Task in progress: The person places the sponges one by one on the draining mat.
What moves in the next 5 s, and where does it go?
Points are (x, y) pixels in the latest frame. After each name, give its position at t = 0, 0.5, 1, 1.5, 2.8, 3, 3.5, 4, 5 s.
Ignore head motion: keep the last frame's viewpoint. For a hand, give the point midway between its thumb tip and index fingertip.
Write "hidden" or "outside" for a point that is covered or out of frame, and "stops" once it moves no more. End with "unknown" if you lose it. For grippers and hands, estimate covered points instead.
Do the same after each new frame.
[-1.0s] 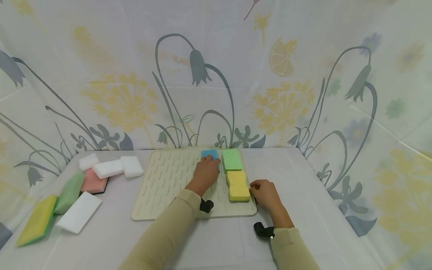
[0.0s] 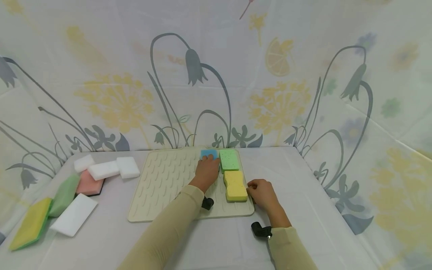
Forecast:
left hand: (220, 163) (220, 163) (221, 163) (219, 165) (196, 169) (191, 170) (179, 172) (163, 172) (123, 177)

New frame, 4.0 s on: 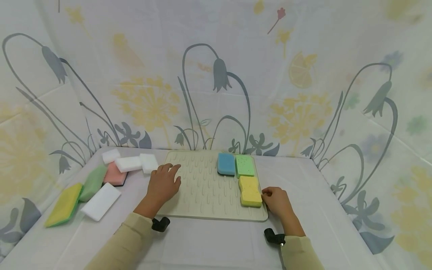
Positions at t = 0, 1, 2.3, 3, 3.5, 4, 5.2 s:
left hand: (182, 171) (147, 171) (109, 175) (98, 179) (96, 181) (96, 182) (102, 173)

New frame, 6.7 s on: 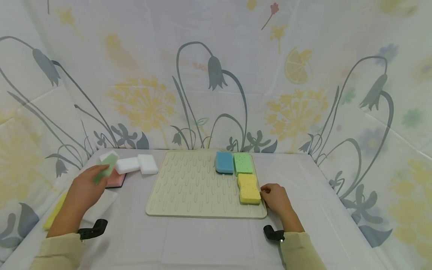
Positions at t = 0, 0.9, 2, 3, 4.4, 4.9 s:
dull green sponge: (103, 170) (124, 169) (154, 171) (180, 176) (210, 183) (218, 186)
left hand: (110, 171) (131, 172) (162, 178) (187, 183) (218, 191) (226, 193)

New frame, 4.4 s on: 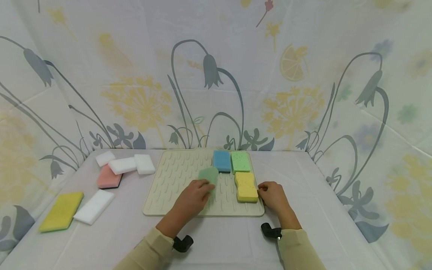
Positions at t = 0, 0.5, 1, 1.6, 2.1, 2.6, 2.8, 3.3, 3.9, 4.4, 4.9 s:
dull green sponge: (207, 182) (215, 185) (220, 186) (223, 186) stops
left hand: (215, 190) (223, 192) (230, 193) (234, 194) (234, 196) (233, 195) (230, 194) (221, 191) (201, 186) (182, 182) (161, 180)

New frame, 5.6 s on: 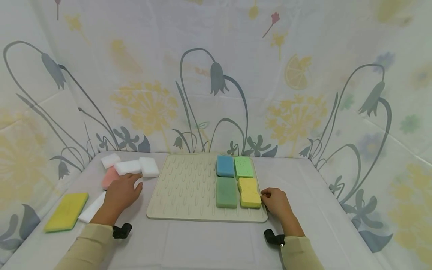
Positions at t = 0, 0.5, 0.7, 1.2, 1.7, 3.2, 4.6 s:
pink sponge with dark scouring side: (113, 178) (113, 178) (113, 175) (113, 176) (115, 176) (115, 172) (130, 161)
white rectangular sponge: (128, 167) (128, 167) (128, 167) (128, 167) (129, 166) (129, 169) (136, 188)
left hand: (144, 179) (132, 178) (129, 178) (125, 176) (123, 176) (118, 176) (131, 158)

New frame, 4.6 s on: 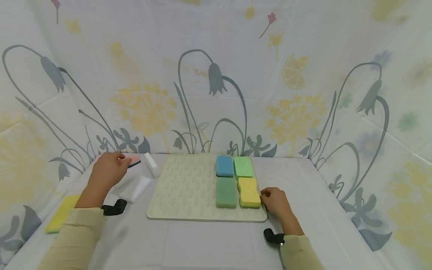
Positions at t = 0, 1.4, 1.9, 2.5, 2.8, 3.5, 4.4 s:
pink sponge with dark scouring side: (130, 161) (166, 158) (178, 160) (188, 160) (193, 161) (198, 160) (205, 164)
left hand: (130, 159) (166, 157) (178, 159) (189, 160) (193, 159) (200, 159) (211, 167)

